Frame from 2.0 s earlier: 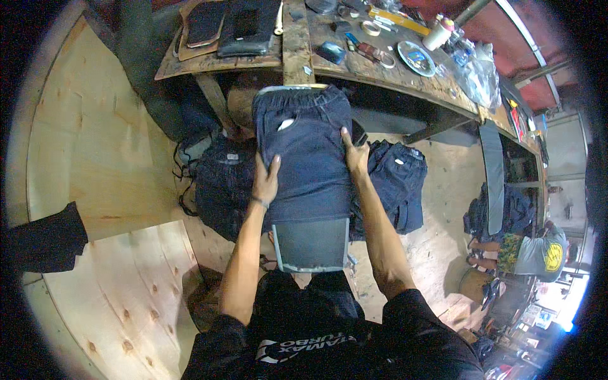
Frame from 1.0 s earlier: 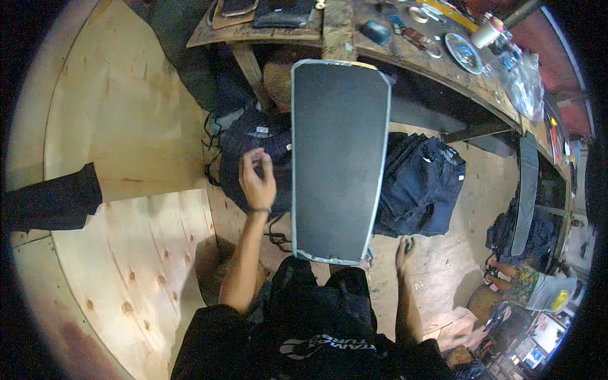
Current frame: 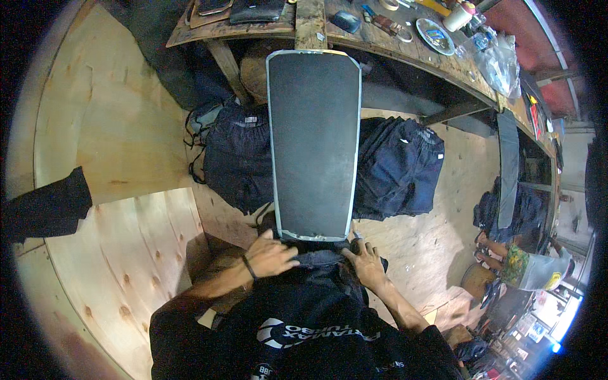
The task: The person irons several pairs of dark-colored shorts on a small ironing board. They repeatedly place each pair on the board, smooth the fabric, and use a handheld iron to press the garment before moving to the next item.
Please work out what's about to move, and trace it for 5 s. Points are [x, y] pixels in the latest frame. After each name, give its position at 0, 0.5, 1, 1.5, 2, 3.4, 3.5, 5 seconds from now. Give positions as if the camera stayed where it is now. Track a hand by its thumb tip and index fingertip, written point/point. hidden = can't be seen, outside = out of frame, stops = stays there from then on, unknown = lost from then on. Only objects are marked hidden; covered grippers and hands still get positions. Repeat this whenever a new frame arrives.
dark handheld pressing block: [379, 263] [363, 204] [367, 144] [375, 140] [296, 179] [327, 181] [327, 198] [284, 182]
dark denim shorts with Dior print: [318, 261] [300, 183] [311, 130] [315, 133] [311, 115] [317, 122] [316, 121] [318, 158]
left hand: [296, 264]/[287, 256] [330, 200]/[327, 162] [351, 119]/[341, 92] [335, 102]/[337, 84] [339, 101]/[322, 70] [337, 98]/[318, 78] [337, 98]/[318, 78] [275, 168]/[250, 147]
right hand: [349, 263]/[344, 248] [343, 193]/[370, 171] [346, 139]/[368, 134] [344, 146]/[378, 127] [307, 189]/[282, 162] [324, 209]/[308, 184] [324, 208]/[309, 183] [280, 176]/[278, 146]

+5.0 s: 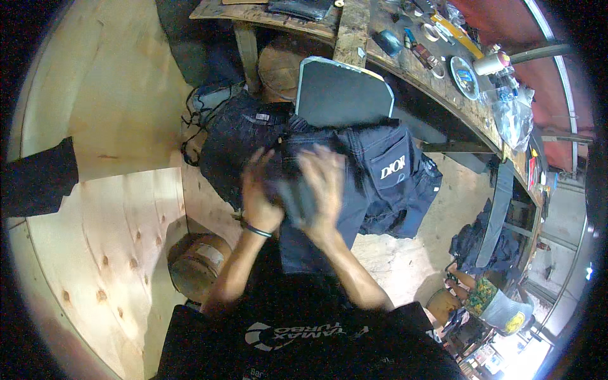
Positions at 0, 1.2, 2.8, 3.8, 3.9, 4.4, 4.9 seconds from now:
dark handheld pressing block: [296, 199] [358, 191] [342, 130] [368, 203] [332, 254] [380, 162] [328, 152]
dark denim shorts with Dior print: [337, 185] [339, 131] [339, 141] [325, 203] [311, 223] [327, 174] [328, 147]
left hand: [286, 180]/[263, 152] [365, 91]/[340, 41] [372, 89]/[360, 42] [285, 204]/[274, 204] [266, 225]/[259, 214] [348, 174]/[359, 124] [380, 133]/[395, 91]
right hand: [292, 191]/[298, 163] [350, 198]/[343, 169] [331, 183]/[315, 158] [355, 207]/[376, 192] [332, 234]/[338, 220] [374, 169]/[390, 147] [326, 181]/[314, 151]

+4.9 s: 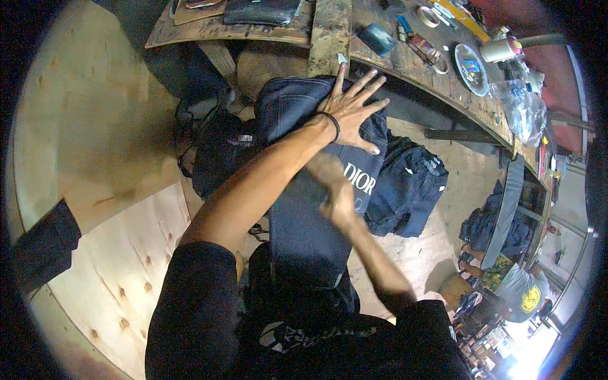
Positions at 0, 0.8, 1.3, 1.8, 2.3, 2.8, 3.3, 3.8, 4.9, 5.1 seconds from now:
dark handheld pressing block: [312, 186] [306, 283] [308, 246] [323, 228] [311, 213] [344, 155] [218, 224] [355, 134] [300, 223] [297, 231]
dark denim shorts with Dior print: [313, 176] [313, 181] [310, 171] [307, 167] [300, 166] [317, 166] [325, 206] [318, 158] [326, 154] [325, 151]
left hand: [372, 154]/[388, 101] [368, 127]/[364, 107] [352, 154]/[358, 101] [350, 149]/[356, 98] [353, 149]/[357, 99] [280, 153]/[270, 137] [259, 217]/[242, 194] [324, 139]/[295, 110] [336, 124]/[292, 59] [338, 125]/[293, 62]
right hand: [313, 216]/[295, 188] [296, 290]/[291, 260] [311, 247]/[292, 224] [317, 255]/[303, 232] [316, 249]/[300, 228] [350, 173]/[353, 145] [237, 234]/[225, 204] [358, 147]/[370, 117] [309, 228]/[280, 208] [311, 230]/[282, 208]

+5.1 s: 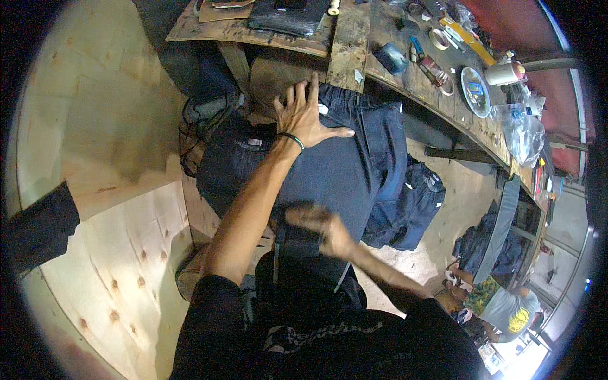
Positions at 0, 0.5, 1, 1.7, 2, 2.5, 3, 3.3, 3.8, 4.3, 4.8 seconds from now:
dark handheld pressing block: [302, 236] [332, 185] [322, 251] [422, 157] [376, 205] [412, 306] [359, 272] [338, 297] [323, 304] [384, 251] [366, 227]
dark denim shorts with Dior print: [333, 161] [336, 165] [330, 169] [334, 163] [319, 197] [371, 276] [408, 207] stops
dark denim shorts with Dior print: [230, 166] [230, 166] [230, 166] [230, 166] [230, 166] [230, 166] [230, 166] [245, 172] [262, 266] [312, 261] [329, 185]
left hand: [349, 137]/[311, 73] [347, 134]/[310, 74] [342, 132]/[307, 73] [337, 119]/[303, 65] [288, 214]/[282, 192] [359, 295]/[376, 265] [241, 193]/[233, 182] [262, 166]/[260, 141] [283, 291]/[281, 284] [326, 229]/[311, 215] [373, 166]/[375, 128]
right hand: [316, 236]/[289, 212] [321, 212]/[310, 183] [328, 254]/[310, 237] [391, 162]/[419, 151] [363, 206]/[365, 196] [410, 297]/[415, 291] [354, 268]/[370, 263] [330, 288]/[336, 282] [315, 308]/[316, 295] [373, 247]/[388, 236] [354, 221]/[374, 211]

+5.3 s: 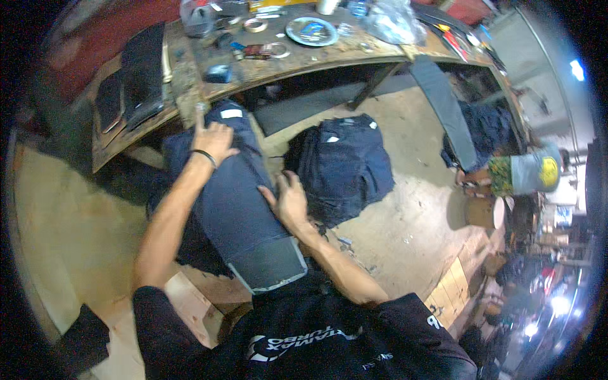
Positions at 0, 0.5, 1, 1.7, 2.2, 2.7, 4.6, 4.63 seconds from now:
dark handheld pressing block: [284, 188] [235, 237] [232, 187] [261, 244] [246, 252] [233, 124] [276, 201] [268, 184]
dark denim shorts with Dior print: [228, 185] [237, 180] [234, 183] [238, 185] [238, 182] stops
left hand: [234, 153]/[223, 136] [235, 146]/[211, 120] [235, 140]/[216, 129] [231, 137]/[210, 130] [235, 136]/[214, 130] [203, 155]/[177, 156] [228, 122]/[194, 106] [228, 122]/[196, 105]
right hand: [264, 189]/[281, 173] [245, 228]/[212, 221] [264, 249]/[234, 245] [266, 245]/[242, 237] [250, 243]/[223, 238] [243, 138]/[230, 107] [287, 230]/[269, 219] [288, 232]/[270, 222]

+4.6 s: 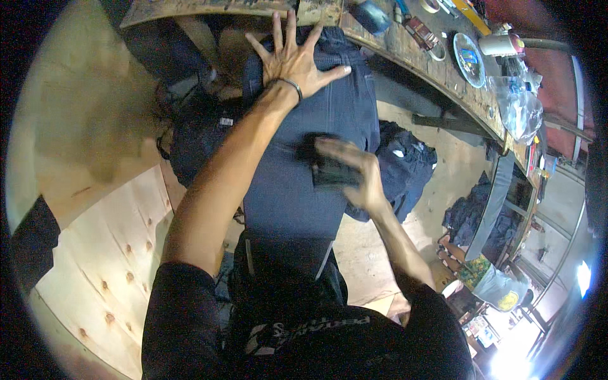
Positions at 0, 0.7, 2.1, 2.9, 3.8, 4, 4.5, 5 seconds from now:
dark handheld pressing block: [336, 169] [298, 239] [293, 211] [328, 141] [268, 264] [326, 225] [289, 149] [275, 249]
dark denim shorts with Dior print: [306, 138] [313, 132] [311, 125] [308, 125] [267, 209] [278, 203] [290, 143] [297, 143]
left hand: [344, 73]/[319, 22] [354, 68]/[336, 20] [302, 94]/[326, 71] [301, 79]/[327, 66] [244, 236]/[242, 216] [291, 212]/[322, 172] [353, 124]/[372, 69] [359, 119]/[350, 75]
right hand: [325, 232]/[313, 210] [303, 241]/[278, 216] [288, 233]/[278, 200] [316, 149]/[323, 109] [270, 263]/[278, 245] [323, 220]/[338, 202] [288, 195]/[266, 163] [282, 233]/[259, 210]

